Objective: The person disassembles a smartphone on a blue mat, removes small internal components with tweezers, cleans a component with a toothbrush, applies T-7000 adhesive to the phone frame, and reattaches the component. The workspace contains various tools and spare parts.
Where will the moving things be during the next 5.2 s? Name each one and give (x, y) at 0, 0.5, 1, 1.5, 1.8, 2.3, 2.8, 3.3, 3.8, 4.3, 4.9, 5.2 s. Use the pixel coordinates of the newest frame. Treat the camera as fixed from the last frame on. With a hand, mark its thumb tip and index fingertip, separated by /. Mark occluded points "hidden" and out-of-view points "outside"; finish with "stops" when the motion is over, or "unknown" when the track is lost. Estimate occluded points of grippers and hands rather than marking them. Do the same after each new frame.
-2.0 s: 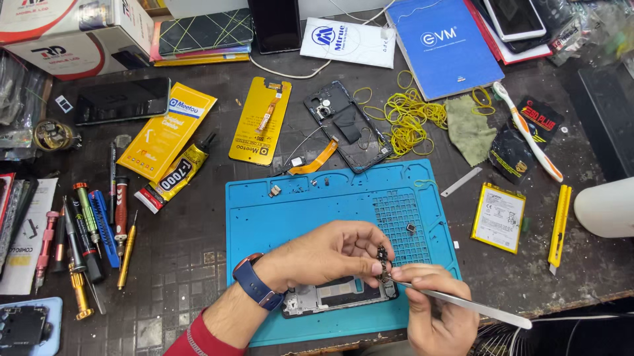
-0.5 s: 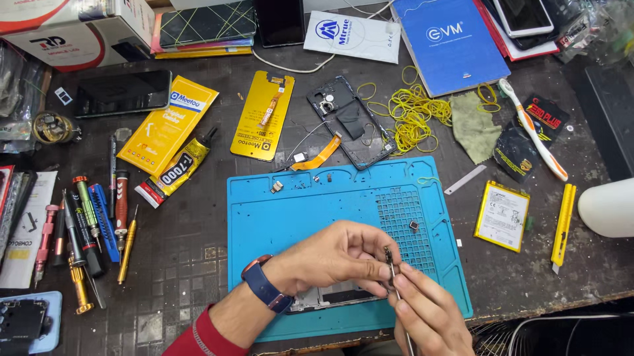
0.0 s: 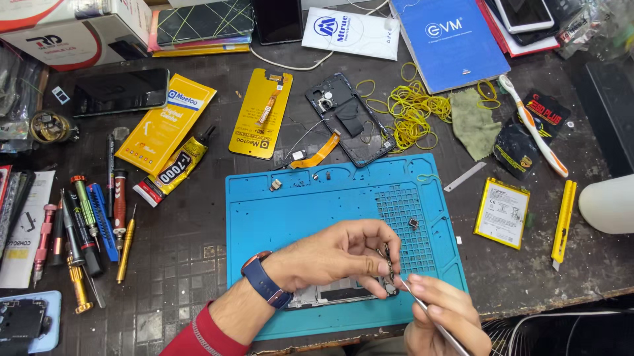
metal tweezers: (438, 324) (451, 326) (458, 325) (464, 318) (455, 325) (417, 332) (418, 332) (453, 324) (442, 311) stops
small black circuit board: (387, 265) (387, 268) (388, 268) (389, 268) (388, 267) (389, 269) (388, 274) (394, 270) (391, 251) stops
left hand: (387, 268)/(395, 259) (387, 269)/(397, 263) (387, 272)/(396, 267) (388, 271)/(398, 266) (386, 270)/(396, 262) (384, 274)/(395, 268) (387, 279)/(398, 272) (386, 269)/(395, 255) (384, 252)/(389, 240) stops
right hand: (421, 298)/(441, 302) (417, 295)/(420, 286) (413, 297)/(418, 287) (407, 282)/(411, 279) (397, 281)/(404, 279) (400, 302)/(402, 300) (402, 306)/(403, 299) (429, 308)/(446, 298) (413, 295)/(432, 282) (413, 289)/(431, 277) (412, 284)/(426, 275) (415, 283)/(428, 277)

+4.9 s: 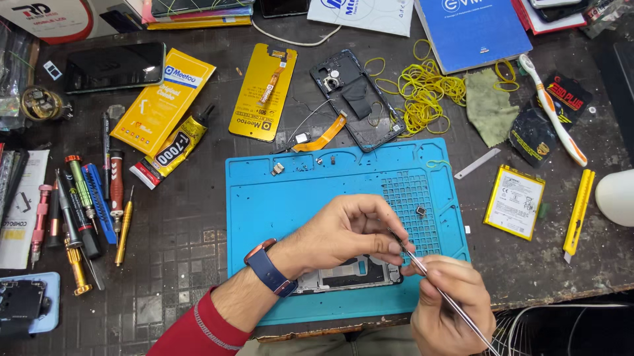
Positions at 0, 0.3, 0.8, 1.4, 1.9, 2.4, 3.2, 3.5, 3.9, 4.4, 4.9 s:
metal tweezers: (454, 304) (455, 303) (471, 302) (483, 296) (493, 298) (491, 298) (486, 276) (487, 273) stops
left hand: (393, 244)/(401, 234) (394, 246)/(400, 235) (396, 250)/(399, 238) (397, 250)/(395, 237) (396, 248)/(401, 236) (397, 254)/(410, 236) (398, 257)/(414, 237) (399, 259)/(416, 239) (399, 259)/(416, 240) (399, 262)/(417, 243) (399, 259)/(408, 248)
right hand: (421, 277)/(437, 268) (425, 275)/(439, 270) (435, 275)/(443, 270) (447, 275)/(447, 276) (450, 272)/(457, 269) (453, 275)/(461, 266) (442, 266)/(455, 258) (443, 264)/(452, 256) (440, 262)/(450, 256) stops

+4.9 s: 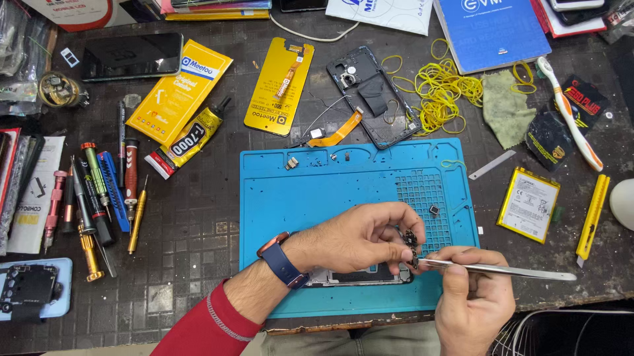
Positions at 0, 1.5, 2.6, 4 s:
metal tweezers: (495, 269) (492, 268) (494, 258) (490, 252)
small black circuit board: (410, 245) (409, 253) (416, 248) (398, 218)
left hand: (412, 256)/(420, 245) (406, 259)/(415, 249) (410, 257)/(428, 240) (396, 224)/(415, 213)
right hand: (449, 262)/(459, 257) (448, 260)/(450, 256) (457, 254)/(457, 250) (455, 254)/(465, 223)

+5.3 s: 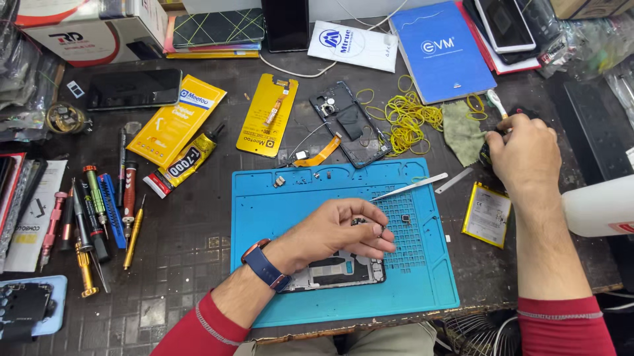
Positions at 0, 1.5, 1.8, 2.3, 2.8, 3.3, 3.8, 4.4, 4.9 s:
small black circuit board: (361, 222) (371, 246) (371, 246) (371, 245) (370, 245) (372, 245) (371, 244) (391, 257) (385, 254)
white and orange toothbrush: (509, 124) (412, 287) (412, 289) (412, 288) (411, 291) (409, 291) (408, 295) (420, 302) (413, 306)
left hand: (376, 225)/(385, 223) (371, 246)/(396, 248) (371, 248)/(396, 250) (371, 245)/(394, 248) (370, 251)/(395, 249) (370, 244)/(392, 249) (369, 239)/(388, 244) (384, 254)/(400, 255) (381, 249)/(394, 248)
right hand: (489, 136)/(503, 128) (399, 294)/(387, 260) (401, 297)/(387, 261) (402, 299)/(388, 263) (402, 296)/(389, 261) (396, 287)/(392, 256) (398, 294)/(390, 259) (412, 298)/(415, 266) (410, 308)/(405, 272)

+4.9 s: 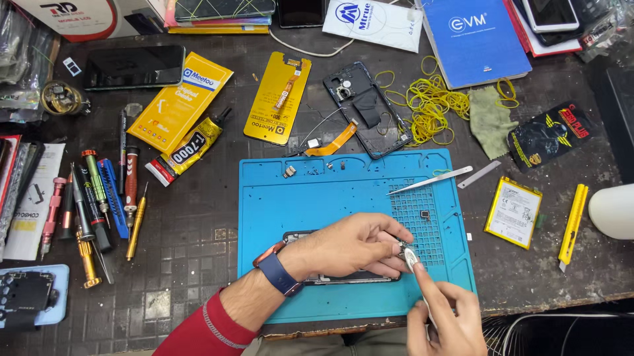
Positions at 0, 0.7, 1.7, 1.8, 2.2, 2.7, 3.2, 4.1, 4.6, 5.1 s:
small black circuit board: (401, 250) (403, 251) (402, 247) (399, 245) (391, 245) (394, 243) (392, 239) (364, 191) (373, 199) (375, 194)
white and orange toothbrush: (430, 307) (431, 314) (433, 309) (429, 303) (423, 303) (427, 304) (470, 272) (508, 213) stops
left hand: (397, 245)/(410, 244) (398, 247)/(418, 246) (398, 244)/(413, 243) (396, 243)/(411, 241) (396, 241)/(411, 237) (395, 239)/(409, 234) (393, 219)/(408, 227) (384, 198)/(386, 188) (391, 205)/(391, 188) (382, 202)/(384, 188)
right hand: (423, 305)/(421, 270) (425, 314)/(419, 278) (423, 303)/(425, 269) (422, 299)/(425, 265) (414, 297)/(415, 261) (415, 298)/(413, 265) (458, 268)/(464, 235) (487, 211)/(489, 203) (482, 207)/(483, 206) (483, 208)/(484, 206)

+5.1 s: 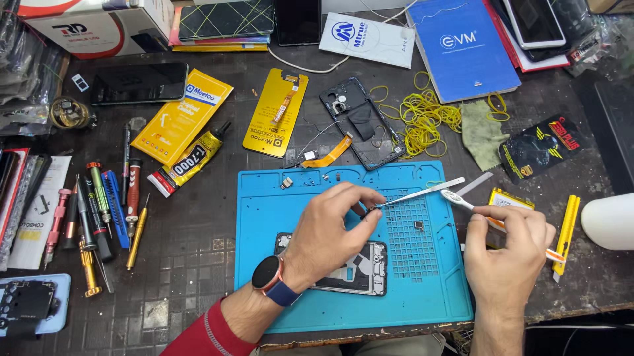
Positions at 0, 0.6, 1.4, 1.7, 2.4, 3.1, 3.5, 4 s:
small black circuit board: (369, 208) hidden hidden hidden (291, 206) stops
white and orange toothbrush: (500, 225) (500, 225) (500, 226) (499, 226) (481, 220) (494, 227) stops
tiny phone component: hidden hidden hidden hidden (370, 205) (403, 231) (400, 233) (390, 242)
left hand: (377, 215)/(379, 201) (386, 248)/(408, 231) (322, 180)/(316, 164) (321, 184)/(324, 172) (361, 210)/(362, 204) (392, 232)/(397, 227) (391, 233)/(395, 231) (384, 247)/(385, 238)
right hand: (478, 220)/(479, 218) (479, 219)/(480, 218) (479, 220)/(481, 219) (480, 220)/(480, 220) (478, 235)/(480, 234) (399, 240)/(412, 235) (400, 237)/(408, 230) (393, 242)/(400, 234)

